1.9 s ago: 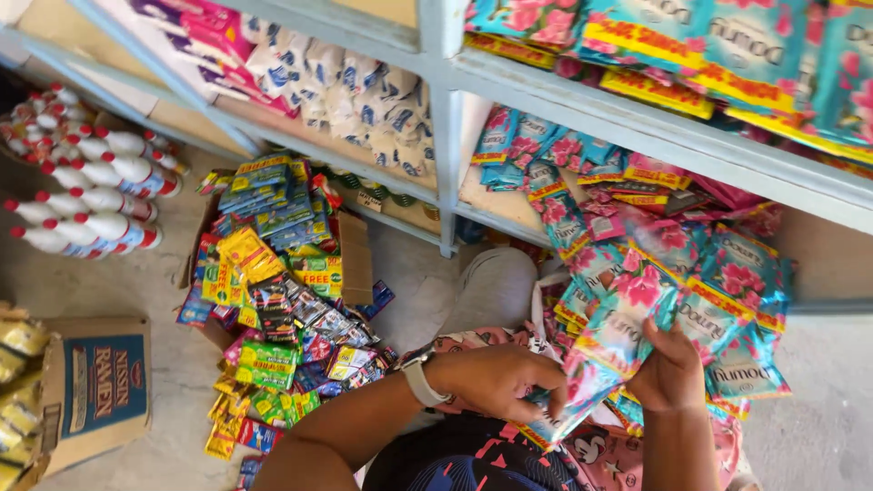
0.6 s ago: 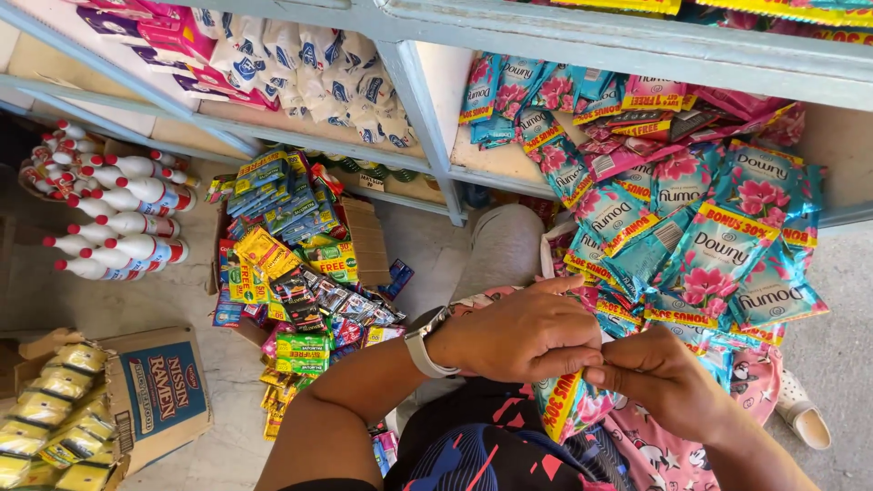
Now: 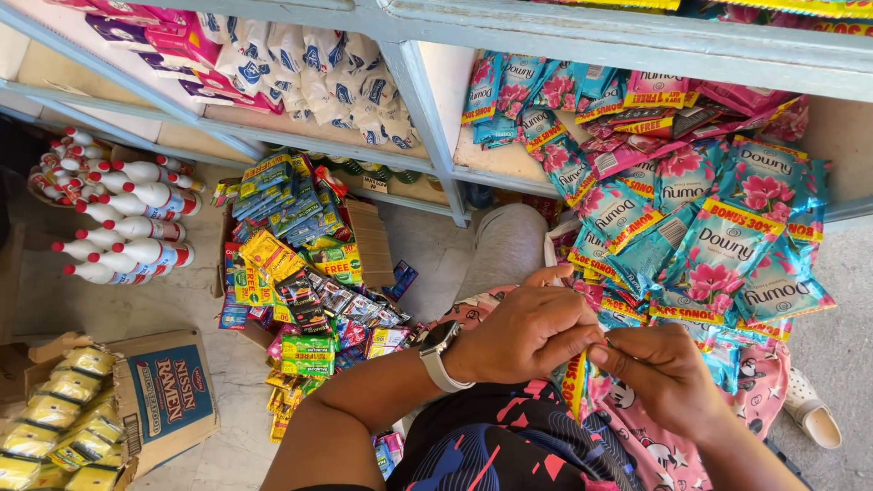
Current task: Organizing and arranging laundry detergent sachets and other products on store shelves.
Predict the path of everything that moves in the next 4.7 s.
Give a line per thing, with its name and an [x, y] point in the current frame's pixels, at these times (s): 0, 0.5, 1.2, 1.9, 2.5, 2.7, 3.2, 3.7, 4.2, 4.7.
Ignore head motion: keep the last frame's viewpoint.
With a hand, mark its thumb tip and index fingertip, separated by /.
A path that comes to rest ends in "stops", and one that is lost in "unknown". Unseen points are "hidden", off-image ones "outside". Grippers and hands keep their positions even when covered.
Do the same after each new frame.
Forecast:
teal Downy sachet strip: [578, 382] [577, 412] [577, 387] [573, 384] [572, 380] [573, 380] [565, 354] [581, 357] [596, 349] [743, 311]
left hand: [593, 339]/[588, 339] [567, 408]/[546, 376] [571, 383]/[570, 372] [556, 401]/[544, 360] [553, 389]/[547, 381] [551, 385]/[551, 377] [555, 393]/[556, 357] [560, 371]/[558, 354] [553, 353]/[549, 332] [626, 255]/[616, 201]
right hand: [595, 355]/[624, 376] [580, 416]/[608, 400] [588, 379]/[603, 375] [569, 390]/[585, 379] [571, 391]/[570, 388] [571, 392]/[571, 388] [572, 371]/[568, 360] [578, 368]/[577, 360] [602, 365]/[595, 362] [716, 300]/[714, 294]

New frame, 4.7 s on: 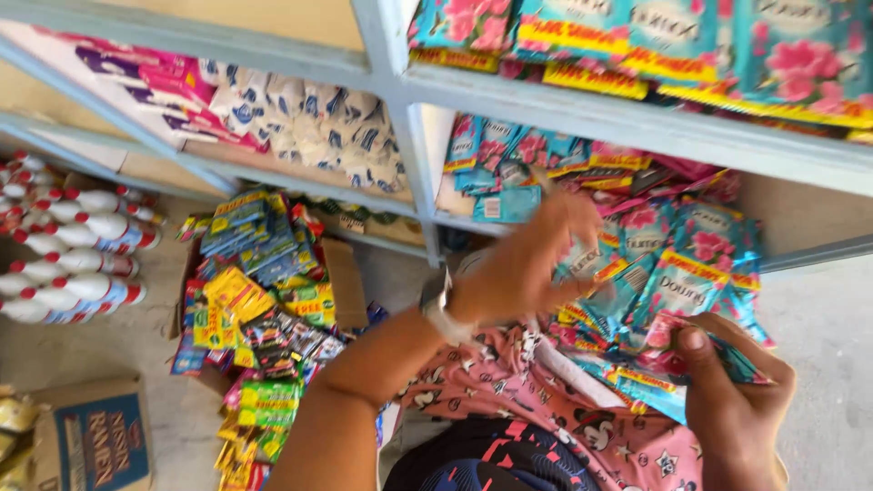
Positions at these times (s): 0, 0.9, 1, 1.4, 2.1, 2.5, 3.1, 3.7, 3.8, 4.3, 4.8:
teal Downy sachet strip: [703, 348] outside outside outside outside outside outside outside outside outside hidden
teal Downy sachet strip: hidden hidden hidden hidden hidden [567, 235] [555, 243] [682, 342] [665, 376] [603, 386] [576, 434]
left hand: [601, 293]/[592, 244] outside outside outside [549, 238]/[539, 239] [575, 248]/[579, 235] [523, 239]/[527, 236] [564, 216]/[582, 208] [584, 251]/[607, 255] [541, 366]/[558, 355] [558, 408]/[560, 393]
right hand: [679, 337]/[677, 331] [778, 78]/outside [724, 89]/[763, 14] [735, 66]/[757, 2] [746, 117]/[761, 58] [686, 193]/[703, 161] [585, 252]/[588, 232] [798, 355]/[823, 367] [797, 391]/[804, 401] [717, 434]/[716, 402] [573, 434]/[589, 427]

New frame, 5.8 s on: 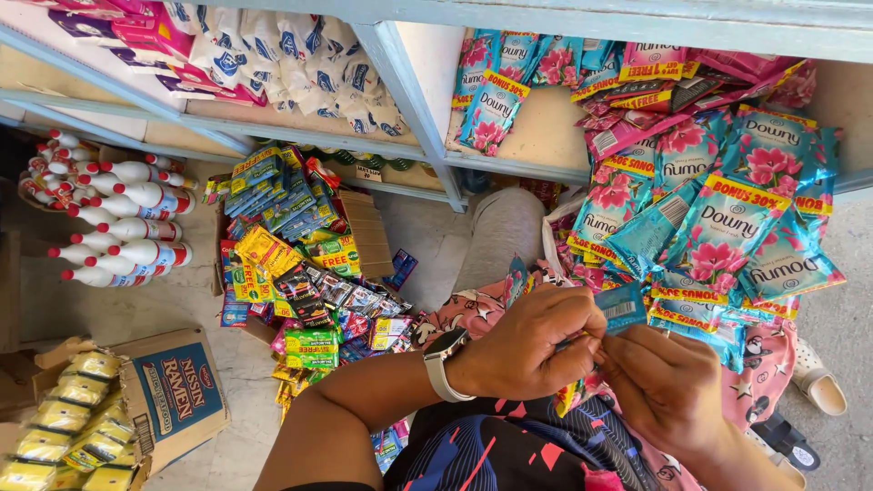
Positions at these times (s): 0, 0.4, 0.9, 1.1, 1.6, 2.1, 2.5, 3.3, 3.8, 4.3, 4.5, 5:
teal Downy sachet strip: [587, 361] [580, 370] [569, 399] [578, 390] [574, 396] [583, 384] [585, 386] [671, 410] [698, 388] [735, 371] [688, 330] [844, 315]
teal Downy sachet pair: hidden hidden hidden hidden hidden hidden hidden [507, 314] [575, 95] [562, 89] stops
left hand: [593, 348]/[586, 338] [590, 336]/[584, 332] [569, 392]/[569, 368] [576, 381]/[579, 361] [555, 420]/[539, 377] [561, 404]/[553, 366] [564, 423]/[564, 389] [546, 341]/[542, 332] [551, 84]/[538, 63] [468, 194]/[465, 182] [517, 226]/[513, 206] [747, 347]/outside
right hand: [597, 358]/[601, 348] [608, 343]/[605, 337] [587, 401]/[611, 391] [591, 388]/[616, 383] [584, 401]/[616, 381] [579, 400]/[604, 398] [582, 412]/[593, 400] [659, 434]/[650, 429] [713, 382]/[713, 373] [738, 355]/[737, 344] [702, 328]/[700, 315] [678, 351]/[778, 258]

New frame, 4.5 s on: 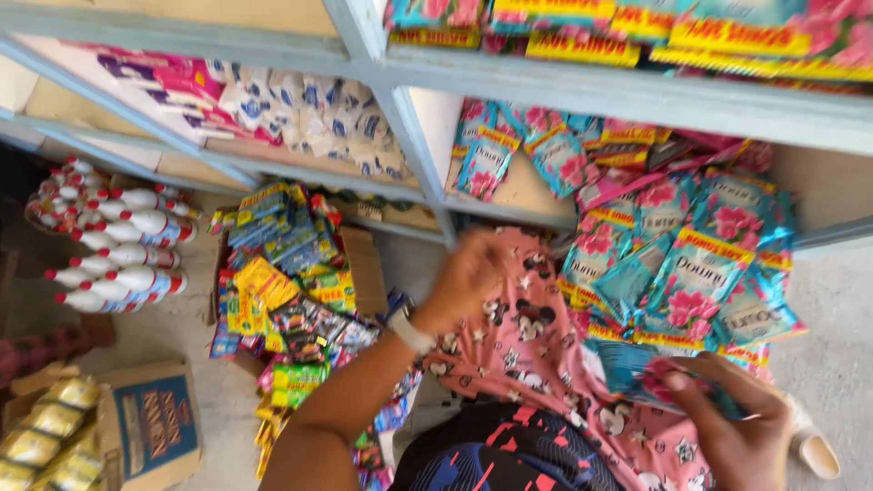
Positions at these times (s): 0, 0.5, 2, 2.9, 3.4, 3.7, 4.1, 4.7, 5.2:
teal Downy sachet strip: [662, 379] [769, 356] outside stops
teal Downy sachet pair: [557, 153] [557, 153] [557, 153] [537, 150] [543, 298] [534, 278] outside outside outside
left hand: [506, 274]/[503, 256] [693, 382]/[796, 422] [708, 232]/[719, 208] [549, 193]/[558, 194] [507, 287]/[519, 292] [512, 272]/[512, 236] outside outside outside
right hand: [674, 378]/[672, 366] [649, 395]/[730, 313] unknown

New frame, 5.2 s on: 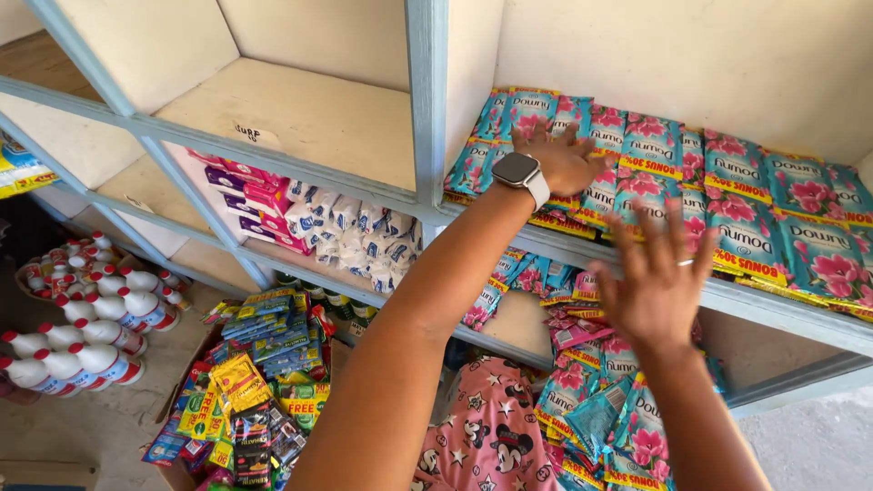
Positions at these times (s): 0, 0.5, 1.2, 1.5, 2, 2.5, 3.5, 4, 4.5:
teal Downy sachet strip: hidden hidden hidden hidden [518, 293] [510, 357] outside [532, 480] outside
left hand: [609, 160]/[590, 131] [659, 281]/[668, 249] [510, 306]/[506, 303] [507, 264]/[507, 248] [525, 324]/[534, 304] [512, 397]/[518, 387] outside [451, 420]/[448, 418] outside
right hand: [591, 260]/[615, 213] [665, 236]/[701, 200] [669, 258]/[700, 221] [676, 264]/[685, 256] [606, 344]/[604, 334] [534, 407]/[541, 399] outside outside outside

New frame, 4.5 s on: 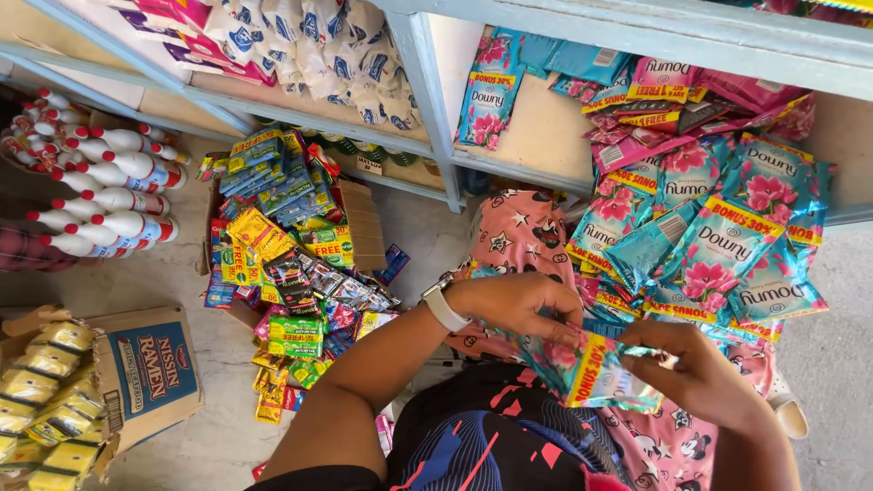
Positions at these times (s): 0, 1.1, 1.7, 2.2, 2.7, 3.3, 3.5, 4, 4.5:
teal Downy sachet strip: [587, 366] [573, 393] [572, 423] [579, 427] [575, 425] [571, 377] [526, 354] [534, 207] [519, 229]
teal Downy sachet pair: hidden hidden hidden hidden hidden hidden [643, 396] [701, 342] [613, 287]
left hand: [570, 353]/[575, 342] [587, 367]/[584, 365] [568, 428]/[559, 409] [568, 451]/[566, 428] [558, 440]/[557, 420] [560, 409]/[554, 377] [547, 378]/[543, 356] [549, 177]/[559, 174] [526, 208]/[536, 193]
right hand: [625, 360]/[615, 346] [595, 376]/[607, 383] [582, 435]/[616, 430] [592, 451]/[605, 444] [584, 435]/[586, 433] [577, 406]/[587, 390] [623, 403]/[620, 392] [728, 305]/[709, 309] [733, 183]/[775, 161]

